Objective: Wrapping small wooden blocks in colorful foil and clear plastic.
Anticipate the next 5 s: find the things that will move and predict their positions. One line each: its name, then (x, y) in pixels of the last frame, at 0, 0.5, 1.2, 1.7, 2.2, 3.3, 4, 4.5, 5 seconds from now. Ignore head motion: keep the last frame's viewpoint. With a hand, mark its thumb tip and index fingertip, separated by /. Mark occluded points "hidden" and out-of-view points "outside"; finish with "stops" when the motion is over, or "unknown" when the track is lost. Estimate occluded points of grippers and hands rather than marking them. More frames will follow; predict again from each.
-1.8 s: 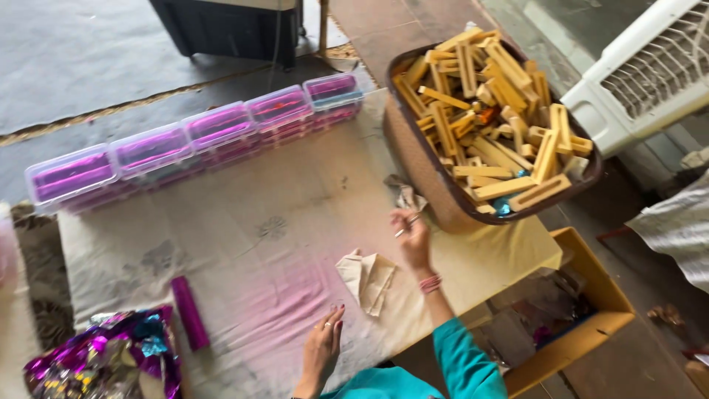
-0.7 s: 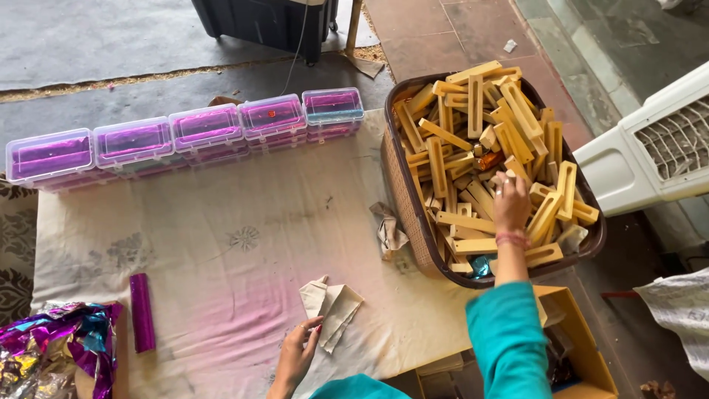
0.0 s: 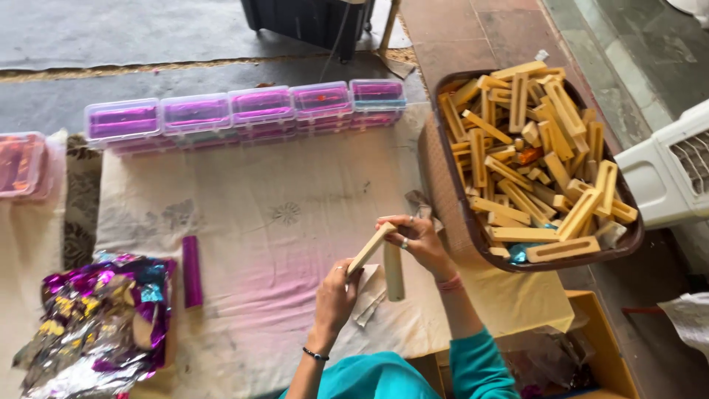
cream wiping cloth: (369, 294) (369, 294) (308, 240) (296, 244) (291, 234) (277, 251) (276, 248) (290, 234) (276, 245)
slotted wooden block: (370, 249) (272, 260) (292, 247) (283, 258) (279, 250) (278, 247) (280, 243) (286, 244) (280, 247)
slotted wooden block: (393, 269) (351, 227) (331, 249) stops
left hand: (356, 272)/(354, 260) (264, 277)/(280, 285) (271, 248)/(294, 254) (259, 252)/(293, 260) (256, 250)/(281, 272) (246, 248)/(277, 258) (250, 247)/(278, 265) (261, 250)/(279, 273) (255, 250)/(275, 272)
right hand: (391, 233)/(384, 219) (358, 252)/(363, 235) (312, 257)/(309, 249) (283, 268)/(278, 265) (278, 249)/(279, 250) (272, 268)/(265, 269) (271, 267)/(264, 268) (279, 258)/(274, 254) (271, 267)/(264, 268)

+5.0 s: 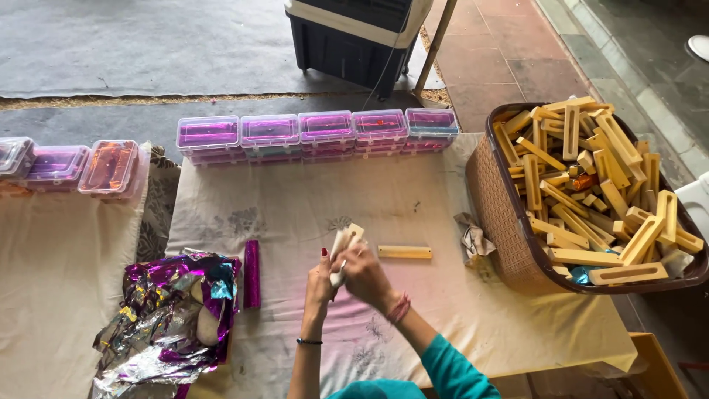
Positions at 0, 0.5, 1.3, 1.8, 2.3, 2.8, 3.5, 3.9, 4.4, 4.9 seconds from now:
cream wiping cloth: (342, 248) (353, 238) (343, 257) (364, 236) (377, 229) (377, 223) (369, 221) (363, 220) (366, 223) (349, 252)
slotted wooden block: (346, 250) (345, 249) (347, 253) (354, 255) (366, 258) (360, 254) (350, 252) (349, 256) (361, 248) (346, 245)
left hand: (324, 252)/(340, 275) (325, 252)/(342, 274) (322, 251)/(340, 276) (339, 255)/(349, 273) (355, 260)/(357, 284) (342, 252)/(354, 276) (325, 251)/(354, 268) (327, 253)/(348, 275) (354, 258)/(366, 266) (339, 253)/(353, 277)
right hand: (344, 266)/(338, 267) (346, 256)/(347, 254) (346, 270)/(341, 270) (366, 242)/(365, 240) (388, 223)/(384, 217) (368, 255)/(367, 239) (359, 245)/(358, 231) (352, 247)/(350, 234) (363, 225)/(364, 211) (358, 245)/(349, 246)

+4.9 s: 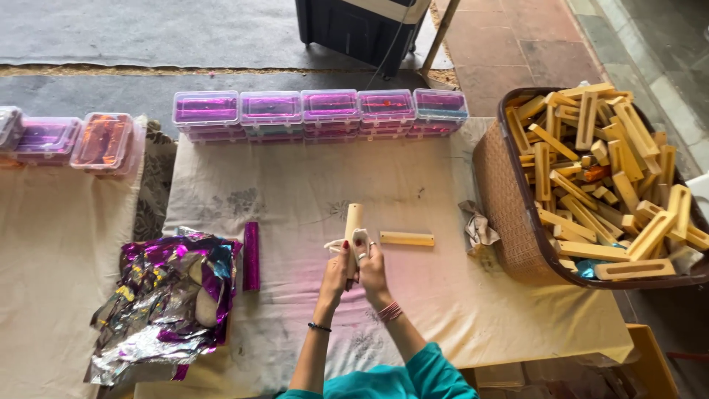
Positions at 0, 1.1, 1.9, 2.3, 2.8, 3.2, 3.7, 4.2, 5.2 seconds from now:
cream wiping cloth: (354, 244) (372, 242) (358, 245) (359, 244) (359, 240) (364, 248) (356, 284) (401, 227) (373, 233)
slotted wooden block: (351, 236) (372, 240) (364, 233) (366, 234) (368, 233) (367, 245) (340, 258) (379, 264) (357, 255)
left hand: (344, 244)/(358, 269) (377, 269)/(367, 284) (362, 260)/(360, 267) (349, 249)/(359, 255) (357, 250)/(368, 261) (329, 254)/(350, 262) (315, 245)/(317, 235) (364, 274)/(369, 268) (337, 241)/(360, 257)
right hand: (364, 237)/(354, 237) (387, 230)/(373, 226) (371, 247)/(366, 245) (366, 249)/(363, 245) (373, 243)/(366, 235) (380, 236)/(361, 229) (358, 273)/(350, 261) (404, 218)/(399, 218) (370, 253)/(365, 242)

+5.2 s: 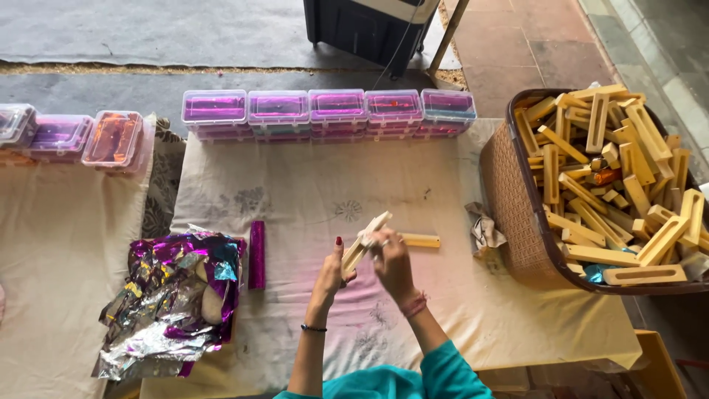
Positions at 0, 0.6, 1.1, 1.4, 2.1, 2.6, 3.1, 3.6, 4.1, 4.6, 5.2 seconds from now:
cream wiping cloth: (373, 231) (351, 250) (381, 208) (386, 218) (351, 254) (372, 268) (400, 222) (374, 218) (382, 213) (340, 262) (359, 277)
slotted wooden block: (357, 253) (352, 237) (372, 240) (383, 245) (371, 236) (346, 248) (377, 253) (362, 249) (369, 244) (349, 238) (327, 232)
left hand: (337, 238)/(360, 255) (331, 241)/(356, 256) (360, 250)/(373, 252) (380, 262)/(376, 236) (327, 253)/(327, 241) (343, 244)/(328, 231) (362, 249)/(379, 261) (340, 241)/(367, 251) (364, 249)/(374, 256) (333, 254)/(341, 252) (328, 239)/(336, 231)
right hand: (370, 250)/(364, 240) (359, 261)/(353, 248) (370, 227)/(376, 205) (389, 218)/(401, 200) (363, 249)/(350, 242) (372, 257)/(362, 258) (402, 224)/(397, 217) (366, 237)/(360, 227) (384, 209)/(377, 206) (351, 260)/(340, 255) (363, 280)/(357, 268)

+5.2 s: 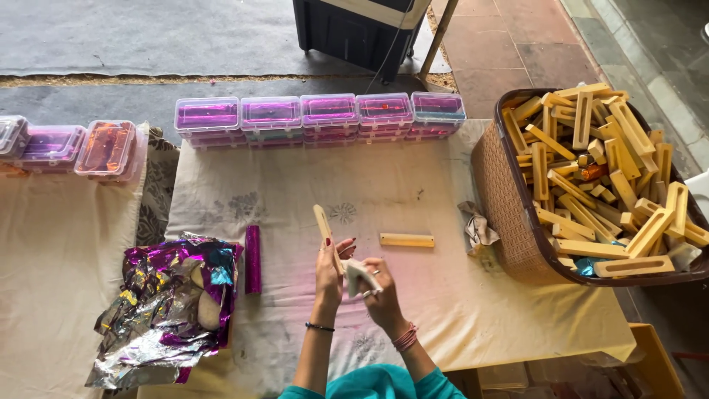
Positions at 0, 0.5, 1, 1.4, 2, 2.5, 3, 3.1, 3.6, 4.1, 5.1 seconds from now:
cream wiping cloth: (358, 277) (372, 240) (378, 253) (363, 297) (418, 320) (414, 315) (414, 316) (414, 316) (405, 267) (392, 232) (389, 232)
slotted wooden block: (326, 234) (364, 236) (372, 238) (354, 255) (296, 249) (291, 225) (288, 233) stops
slotted wooden block: (407, 239) (407, 239) (407, 239) (407, 239) (407, 239) (407, 239) (418, 232) (414, 235) (368, 258) (374, 232) (370, 246)
left hand: (327, 241)/(335, 233) (357, 247)/(365, 235) (364, 253)/(374, 245) (348, 257)/(355, 249) (300, 252)/(295, 248) (294, 228)/(286, 221) (395, 254)/(401, 235) (389, 258)/(396, 240) (360, 276)/(361, 268) (358, 245)/(366, 238) (349, 243)/(365, 241)
right hand: (361, 281)/(355, 269) (372, 237)/(376, 230) (380, 247)/(382, 245) (362, 282)/(362, 277) (426, 311)/(419, 307) (426, 305)/(417, 303) (425, 304)/(417, 302) (425, 303)/(417, 302) (413, 272)/(412, 260) (386, 245)/(378, 237) (383, 253)/(373, 239)

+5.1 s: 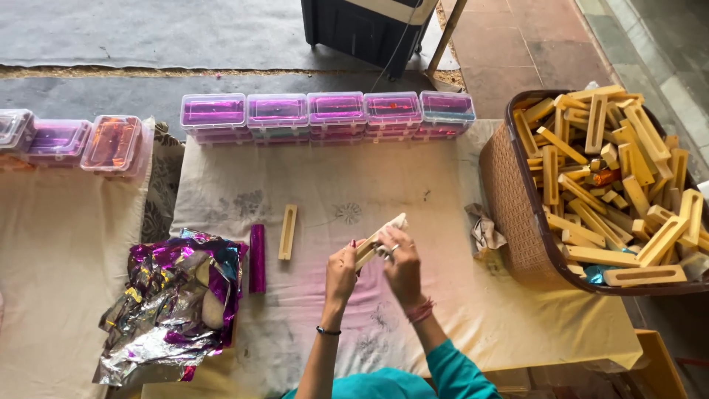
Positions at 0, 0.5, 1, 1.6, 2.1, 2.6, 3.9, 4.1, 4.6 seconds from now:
cream wiping cloth: (390, 233) (379, 256) (393, 253) (397, 236) (395, 250) (394, 248) (372, 259) (369, 270) (403, 251)
slotted wooden block: (371, 247) (369, 256) (377, 254) (384, 253) (382, 238) (401, 246) (369, 236) (358, 243) (371, 248)
left hand: (349, 243)/(365, 241) (358, 248)/(370, 248) (361, 248)/(369, 252) (382, 256)/(380, 253) (366, 248)/(370, 252) (384, 258)/(377, 261) (330, 254)/(334, 245) (325, 248)/(326, 235) (372, 251)/(378, 245)
right hand: (384, 253)/(374, 239) (381, 270)/(374, 254) (391, 260)/(387, 250) (395, 248)/(399, 234) (415, 250)/(395, 238) (409, 238)/(401, 231) (363, 263)/(360, 246) (362, 277)/(356, 257) (403, 245)/(394, 246)

